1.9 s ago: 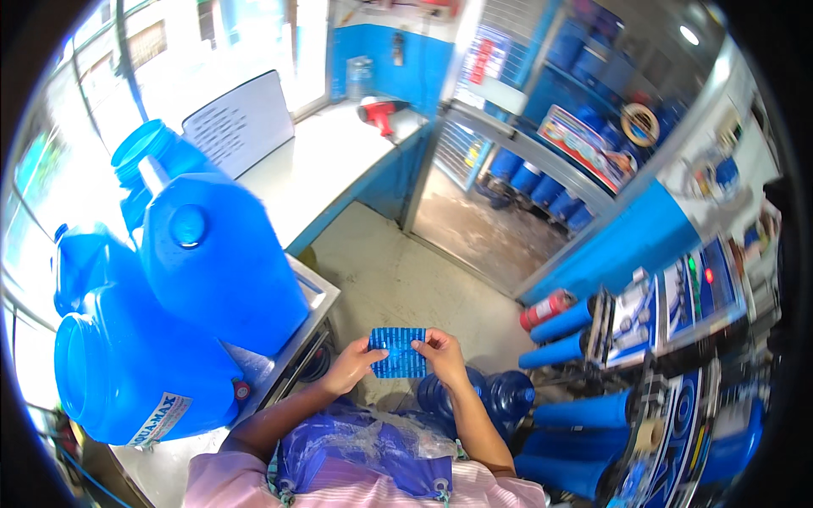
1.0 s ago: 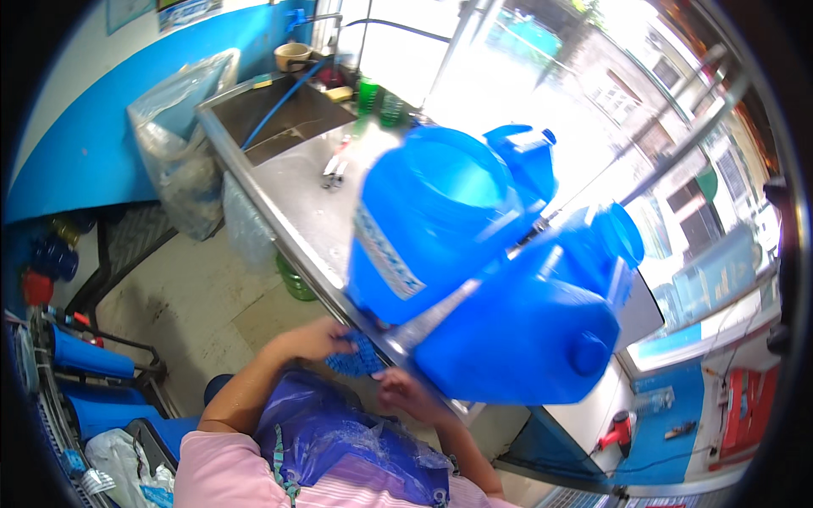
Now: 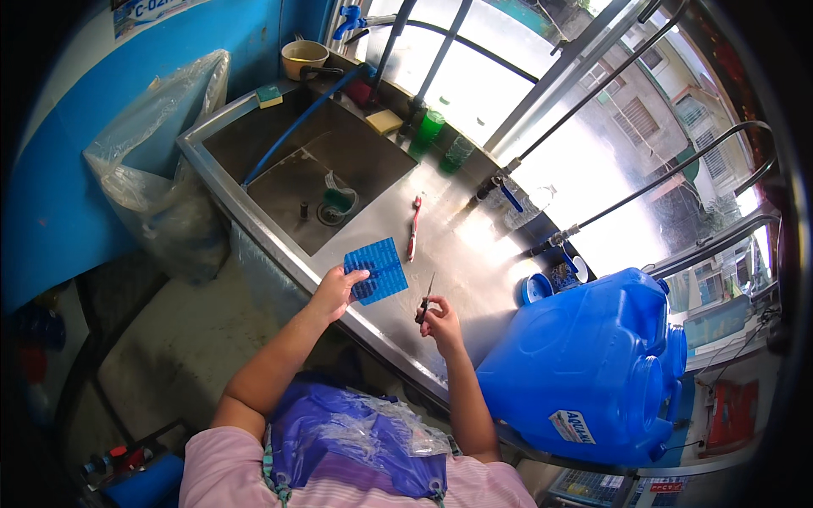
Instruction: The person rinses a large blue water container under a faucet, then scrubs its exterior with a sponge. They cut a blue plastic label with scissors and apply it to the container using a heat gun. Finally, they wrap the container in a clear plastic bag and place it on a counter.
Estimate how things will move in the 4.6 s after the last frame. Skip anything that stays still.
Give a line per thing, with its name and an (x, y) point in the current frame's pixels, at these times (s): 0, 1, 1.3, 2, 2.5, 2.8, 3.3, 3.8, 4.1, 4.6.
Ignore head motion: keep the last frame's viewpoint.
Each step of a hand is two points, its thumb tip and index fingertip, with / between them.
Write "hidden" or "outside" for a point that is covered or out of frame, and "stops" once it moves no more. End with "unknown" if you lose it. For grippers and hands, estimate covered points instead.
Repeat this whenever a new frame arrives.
blue plastic seal label: (376, 271) (393, 281) (395, 285) (402, 289) (404, 291) (404, 292) (405, 293) stops
black-handled scissors: (424, 305) (401, 338) (403, 342) (407, 343) stops
left hand: (366, 272)/(370, 266) (384, 281)/(387, 276) (386, 283)/(390, 278) (395, 305)/(399, 285) (396, 307)/(401, 289) (395, 308)/(401, 289) (397, 314)/(404, 292) (399, 320)/(406, 298) stops
right hand: (418, 313)/(424, 300) (401, 345)/(397, 329) (401, 347)/(397, 331) (403, 351)/(403, 334) (405, 354)/(402, 335) (407, 355)/(403, 337) (405, 357)/(403, 340) (406, 359)/(404, 341) (406, 357)/(405, 340) (405, 352)/(405, 337)

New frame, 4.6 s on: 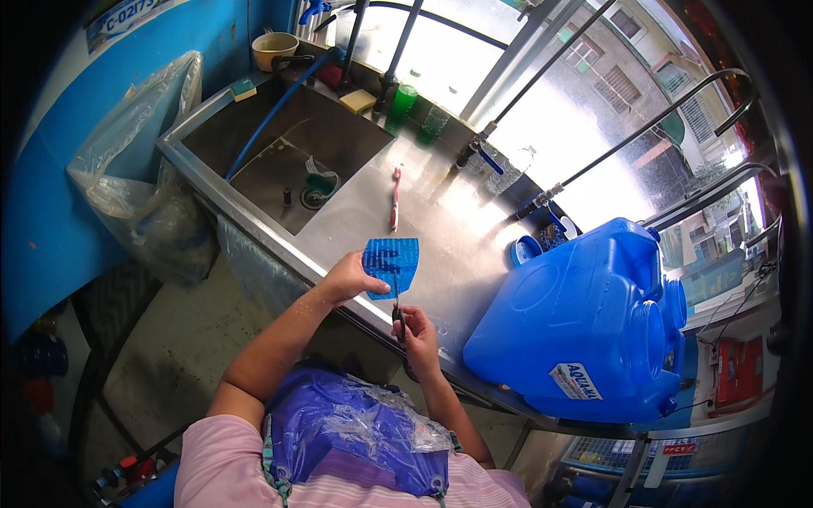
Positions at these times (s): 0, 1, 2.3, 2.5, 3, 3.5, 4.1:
blue plastic seal label: (391, 267) (395, 272) (399, 277) (399, 280) (400, 281) (401, 284) (380, 301)
left hand: (387, 290)/(392, 266) (391, 296)/(395, 269) (395, 305)/(401, 282) (395, 307)/(401, 283) (398, 312)/(400, 281) (401, 312)/(404, 264) (381, 288)/(411, 264)
right hand: (396, 321)/(395, 307) (396, 314)/(396, 302) (400, 308)/(400, 298) (400, 307)/(401, 298) (401, 307)/(402, 297) (403, 303)/(403, 296) (394, 316)/(398, 306)

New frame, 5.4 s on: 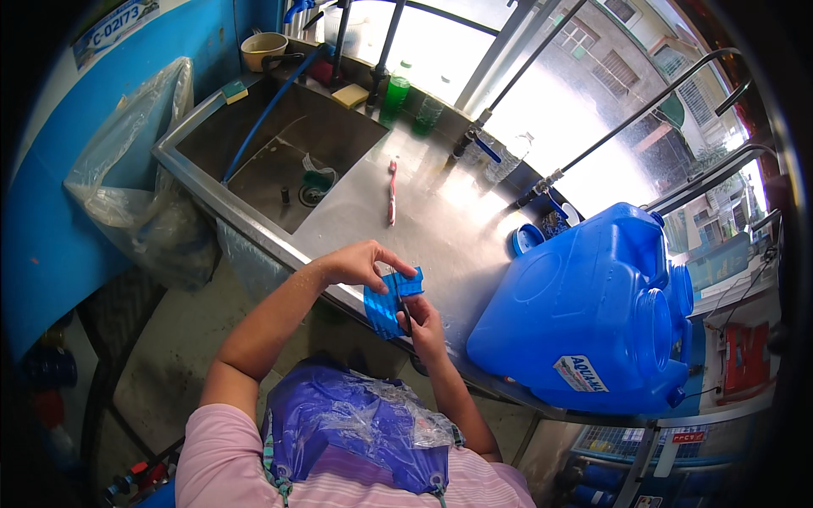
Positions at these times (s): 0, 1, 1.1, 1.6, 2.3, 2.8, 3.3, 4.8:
blue plastic seal label: (384, 306) (382, 355) (393, 365) (538, 448) (588, 421) (595, 407) (544, 417) (474, 357)
blue plastic seal label piece: hidden (418, 341) (434, 354) (568, 432) (610, 395) (628, 371) stops
black-handled scissors: (403, 309) (423, 254) stops
red heat gun: hidden hidden hidden (650, 381) (650, 381) (641, 374) (656, 391) (591, 435)
left hand: (381, 296)/(414, 274) (377, 337)/(415, 312) (390, 352)/(428, 328) (539, 434)/(557, 418) (589, 407)/(594, 407) (592, 406)/(596, 397) (539, 425)/(539, 417) (462, 352)/(458, 358)
right hand: (395, 312)/(399, 301) (421, 330)/(415, 311) (439, 345)/(427, 325) (560, 424)/(561, 423) (608, 395)/(612, 393) (628, 372)/(633, 383) (639, 395)/(646, 389) (577, 447)/(565, 435)

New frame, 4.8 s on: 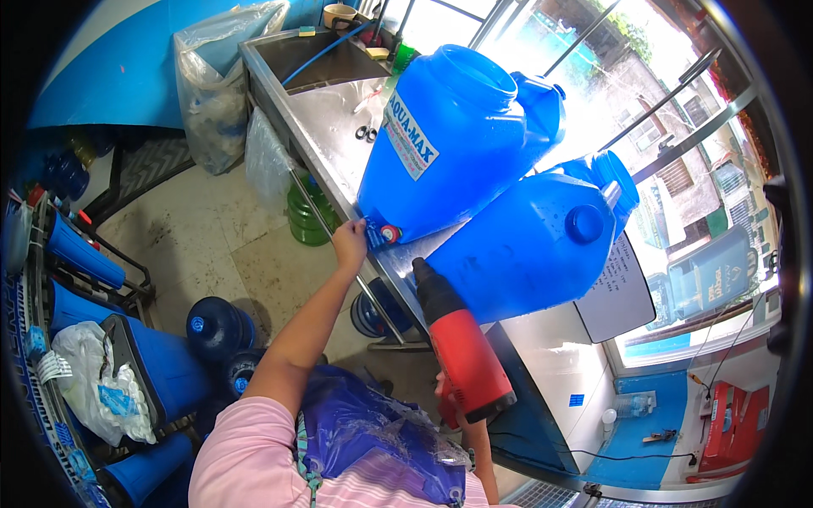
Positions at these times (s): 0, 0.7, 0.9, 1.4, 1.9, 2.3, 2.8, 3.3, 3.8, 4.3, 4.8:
blue plastic seal label: (375, 236) (381, 234) (373, 238) (373, 241) (375, 236) (377, 243) (387, 235) (391, 233) (394, 238) (370, 254) (376, 255)
red heat gun: (462, 349) (446, 350) (444, 350) (443, 353) (444, 352) (441, 351) (441, 349) (444, 346) (438, 343) (437, 349) (436, 354)
left hand: (363, 219)/(359, 230) (367, 219)/(367, 225) (372, 224)/(368, 228) (372, 225)/(362, 227) (368, 220)/(366, 230) (373, 225)/(371, 229) (395, 244)/(383, 226) (400, 242)/(386, 226) (399, 248)/(390, 227) (378, 260)/(365, 245) (385, 263)/(372, 242)
right hand: (449, 392)/(442, 375) (432, 391)/(435, 377) (432, 391)/(433, 378) (431, 392)/(433, 377) (430, 394)/(434, 376) (429, 397)/(434, 376) (426, 399)/(434, 375) (426, 393)/(437, 369) (426, 388)/(439, 357) (425, 391)/(441, 358) (423, 395)/(438, 365)

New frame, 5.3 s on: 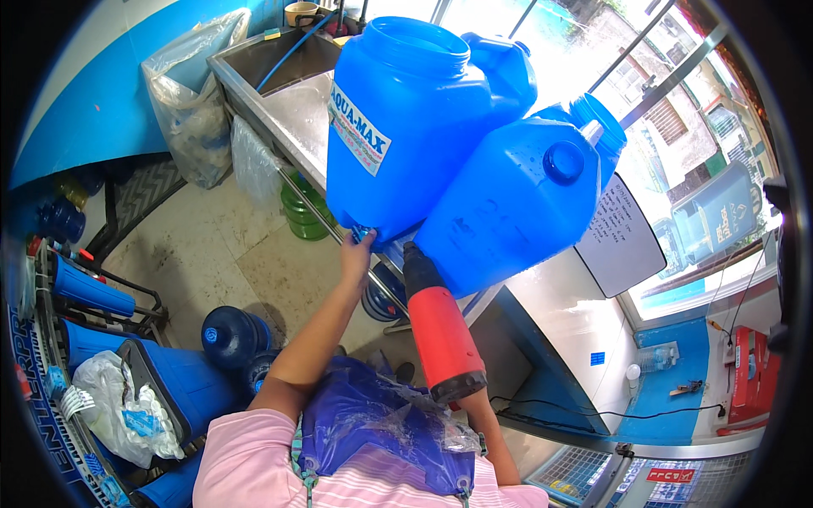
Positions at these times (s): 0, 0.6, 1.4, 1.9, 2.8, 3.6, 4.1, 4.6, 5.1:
red heat gun: (441, 329) (425, 323) (409, 318) (361, 317) (405, 338) (386, 335) (387, 344) (437, 321) (577, 389)
left hand: (372, 230)/(366, 226) (375, 225)/(374, 227) (368, 219)/(374, 224) (345, 223)/(365, 229) (331, 233)/(353, 239) (316, 239)/(335, 242) (309, 297)/(317, 294) (311, 240)/(311, 228) (408, 287)/(415, 281)
right hand: (436, 373)/(449, 343) (425, 370)/(436, 337) (415, 361)/(423, 331) (383, 358)/(389, 320) (417, 374)/(422, 345) (395, 373)/(401, 335) (404, 377)/(405, 338) (444, 361)/(445, 351) (572, 413)/(577, 399)

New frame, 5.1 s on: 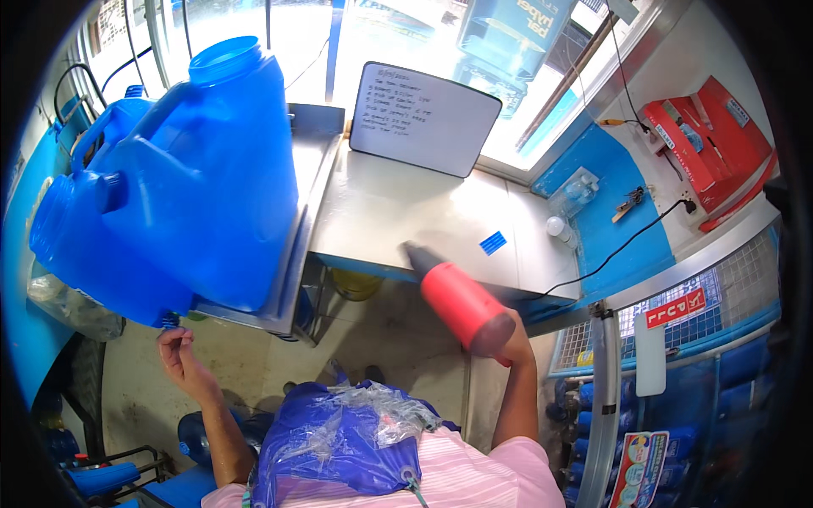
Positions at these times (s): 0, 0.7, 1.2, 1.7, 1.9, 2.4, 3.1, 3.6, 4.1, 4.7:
red heat gun: (460, 302) (545, 247) stops
blue Aqua-Max water container: (89, 241) (89, 241) (89, 241) (124, 212) (108, 200) (101, 205) (130, 195) stops
clear plastic bag: hidden hidden hidden hidden hidden hidden hidden hidden (154, 310) (130, 319)
left hand: (185, 337)/(183, 331) (324, 366)/(314, 350) (91, 207)/(92, 176) (82, 109)/(92, 107) (63, 125)/(71, 124) (79, 144)/(76, 144) (55, 233)/(59, 229) (157, 306)/(155, 309) (138, 295)/(150, 296) (149, 344)/(157, 344)
right hand: (474, 330)/(472, 310) (530, 250)/(550, 242) (272, 221)/(257, 172) (163, 201)/(152, 147) (173, 199)/(162, 141) (159, 206)/(151, 152) (124, 301)/(117, 295) (165, 345)/(165, 339) (164, 330)/(166, 324) (154, 341)/(148, 310)

